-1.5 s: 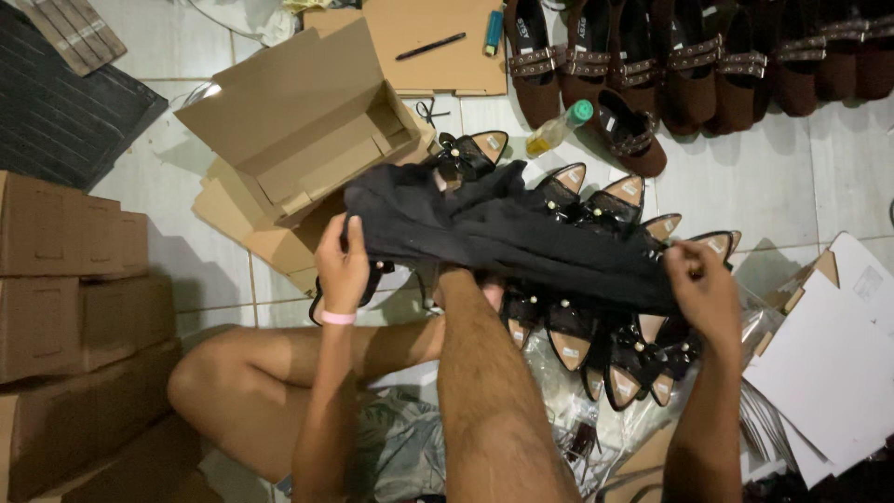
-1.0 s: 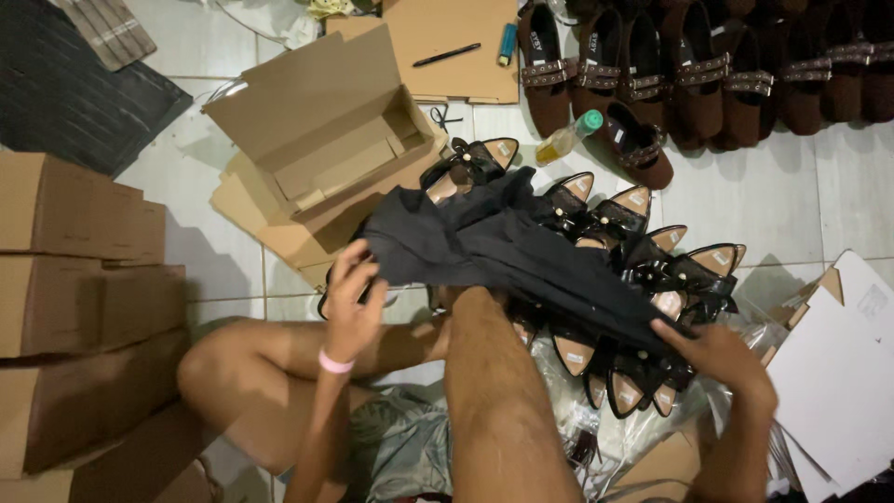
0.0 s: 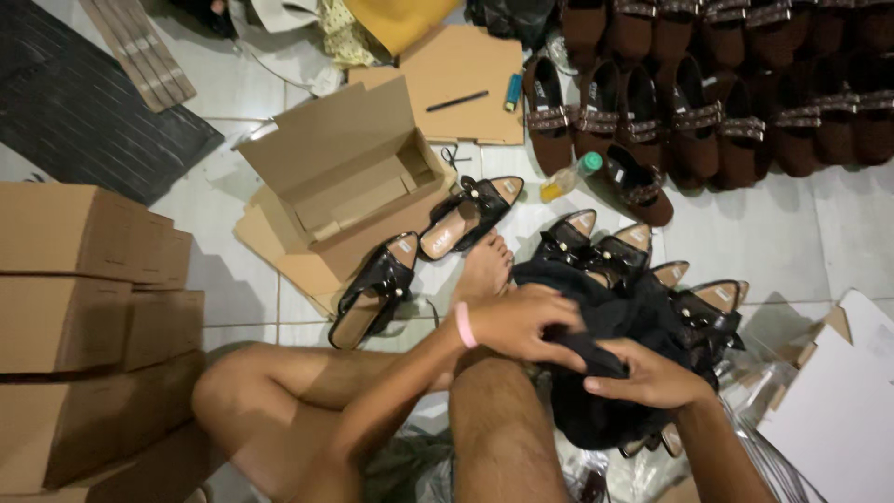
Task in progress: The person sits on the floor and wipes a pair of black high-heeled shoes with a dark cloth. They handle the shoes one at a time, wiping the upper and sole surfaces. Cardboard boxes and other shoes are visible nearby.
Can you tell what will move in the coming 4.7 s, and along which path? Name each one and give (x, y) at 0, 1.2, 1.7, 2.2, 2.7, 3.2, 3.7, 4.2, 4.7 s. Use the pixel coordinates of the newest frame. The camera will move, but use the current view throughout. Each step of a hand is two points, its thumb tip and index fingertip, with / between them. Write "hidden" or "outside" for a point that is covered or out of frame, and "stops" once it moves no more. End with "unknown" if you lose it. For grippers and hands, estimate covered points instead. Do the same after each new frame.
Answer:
dark cloth: (615, 349) (584, 300) (581, 295) (579, 282) (553, 289) (573, 282) (566, 281) stops
black pointed shoe with bow: (472, 215) (494, 204) (462, 234) (441, 239) (431, 240) (425, 243) (433, 243) stops
small bottle with green cap: (570, 177) (574, 165) (582, 181) (637, 177) (537, 175) (526, 166) stops
left hand: (577, 369)/(575, 344) (491, 180)/(496, 186) (416, 245)/(431, 248) (393, 258)/(414, 251) (416, 277)/(420, 256) (426, 279)/(437, 235) (410, 279)/(447, 235) (403, 289)/(447, 236) (385, 299)/(440, 248)
right hand: (594, 392)/(595, 383) (567, 165)/(597, 151) (619, 152)/(642, 172) (669, 185)/(633, 176) (546, 159)/(567, 160) (508, 275)/(519, 263) (478, 293)/(506, 264) (473, 304)/(499, 282) (490, 279)/(503, 270)

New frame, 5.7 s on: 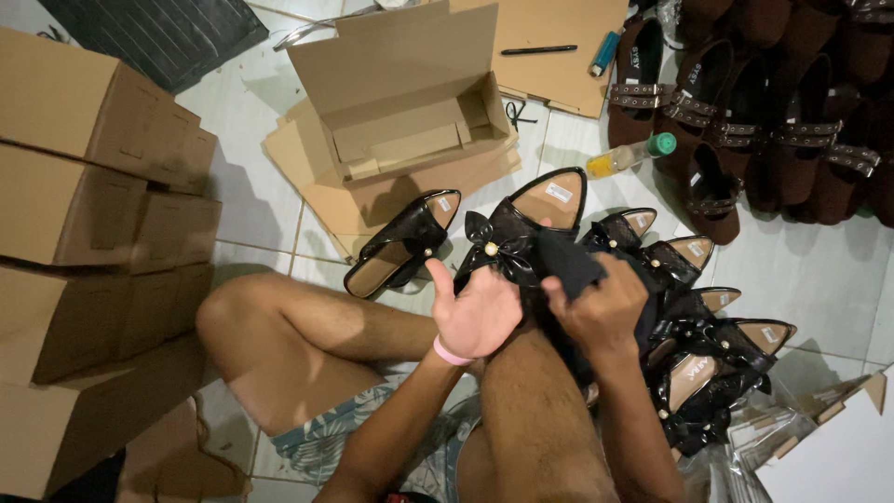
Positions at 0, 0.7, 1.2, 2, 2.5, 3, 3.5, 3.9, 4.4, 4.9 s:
dark cloth: (584, 271) (585, 271) (594, 273) (594, 277) (594, 279) (591, 273) (591, 277) (593, 278) (553, 264) (521, 234)
black pointed shoe with bow: (520, 240) (519, 246) (518, 242) (511, 240) (515, 242) (511, 239) (513, 242) (515, 243) (480, 231) (458, 226)
left hand: (428, 264)/(520, 232) (418, 258)/(520, 221) (419, 262)/(516, 237) (424, 281)/(512, 237) (424, 274)/(518, 227) (422, 273)/(524, 229) (418, 268)/(489, 286) (421, 267)/(503, 272) (413, 263)/(457, 292) (395, 246)/(454, 250)
right hand: (538, 277)/(572, 274) (523, 301)/(565, 289) (541, 287)/(565, 280) (530, 279)/(555, 274) (525, 298)/(547, 287) (544, 282)/(548, 273) (522, 295)/(553, 291) (520, 299)/(556, 293) (514, 267)/(532, 255) (503, 241)/(496, 215)

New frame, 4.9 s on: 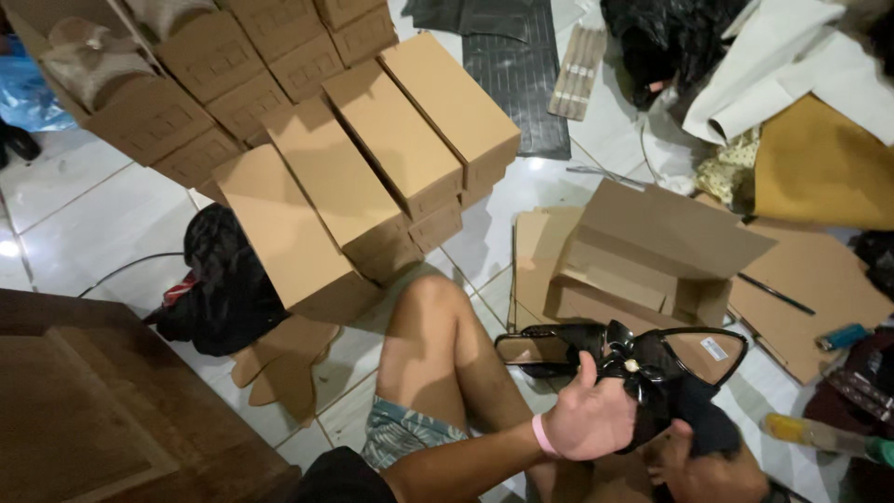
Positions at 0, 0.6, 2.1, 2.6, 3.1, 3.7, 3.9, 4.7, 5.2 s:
dark cloth: (708, 423) (691, 414) (700, 418) (694, 419) (660, 402) (665, 450) (653, 436) (668, 452) (664, 447)
black pointed shoe with bow: (654, 374) (639, 363) (628, 361) (604, 356) (601, 381) (606, 380) (597, 385) (602, 381) (606, 384)
left hand: (587, 350)/(638, 389) (581, 349)/(617, 393) (560, 344)/(618, 363) (579, 406)/(605, 381) (608, 449)/(621, 445) (632, 415)/(649, 408) (630, 435)/(642, 424) (624, 437)/(637, 418) (628, 437)/(647, 417)
right hand: (686, 416)/(693, 391) (663, 379)/(674, 372) (671, 409)/(692, 413) (668, 408)/(683, 399) (618, 404)/(660, 413) (625, 445)/(666, 454) (636, 467)/(665, 464) (647, 452)/(678, 471) (660, 456)/(673, 460)

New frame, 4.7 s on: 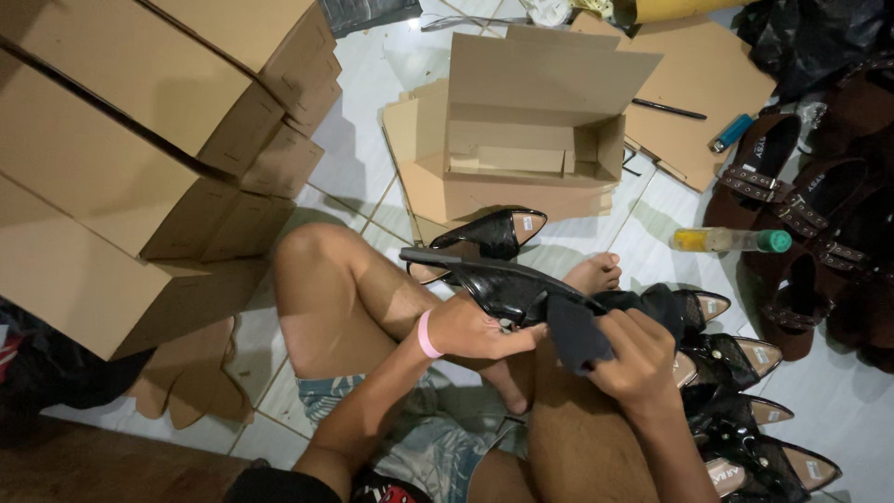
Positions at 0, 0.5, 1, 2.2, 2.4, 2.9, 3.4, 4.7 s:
dark cloth: (587, 328) (582, 324) (572, 325) (558, 328) (567, 330) (577, 321) (560, 330) (662, 320)
black pointed shoe with bow: (506, 285) (511, 284) (505, 280) (513, 269) (510, 270) (509, 269) (529, 275) (551, 325)
left hand: (540, 335)/(549, 311) (544, 333)/(559, 304) (527, 335)/(549, 303) (535, 346)/(547, 321) (539, 345)/(557, 317) (527, 326)/(541, 314) (539, 348)/(557, 323) (542, 359)/(563, 297)
right hand: (567, 335)/(599, 344) (581, 334)/(592, 337) (569, 338)/(569, 326) (568, 364)/(575, 346) (574, 355)/(575, 343) (572, 341)/(586, 340) (566, 350)/(570, 341) (756, 232)/(775, 248)

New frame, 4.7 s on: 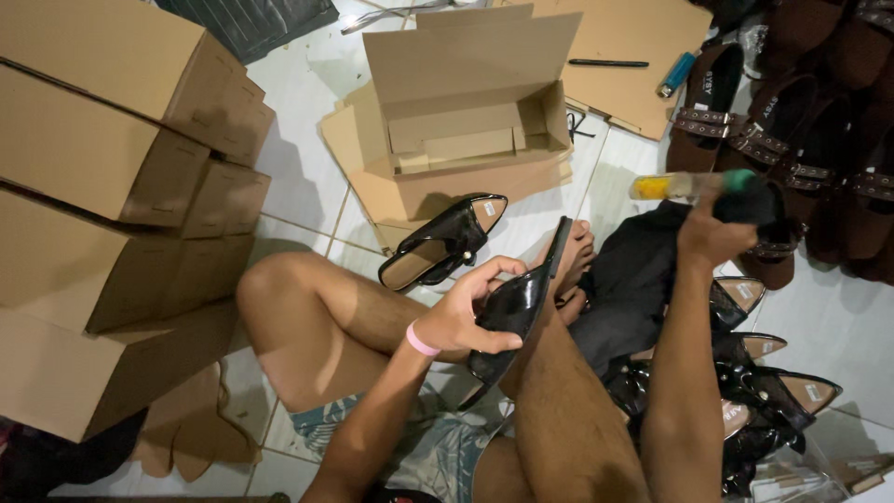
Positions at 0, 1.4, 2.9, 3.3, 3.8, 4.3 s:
dark cloth: (643, 277) (628, 285) (582, 294) (588, 294) (598, 292) (591, 289)
black pointed shoe with bow: (520, 310) (525, 290) (533, 291) (536, 297) (539, 302) (535, 304)
small bottle with green cap: (690, 184) (658, 172) stops
left hand: (517, 347)/(528, 279) (512, 295)/(513, 261) (529, 325)/(527, 254) (530, 326)/(529, 256) (526, 330)/(529, 257) (517, 327)/(524, 252)
right hand: (717, 170)/(739, 181) (665, 236)/(669, 241) (551, 324)/(581, 311) (551, 329)/(586, 308) (568, 311)/(600, 298) (563, 314)/(579, 290)

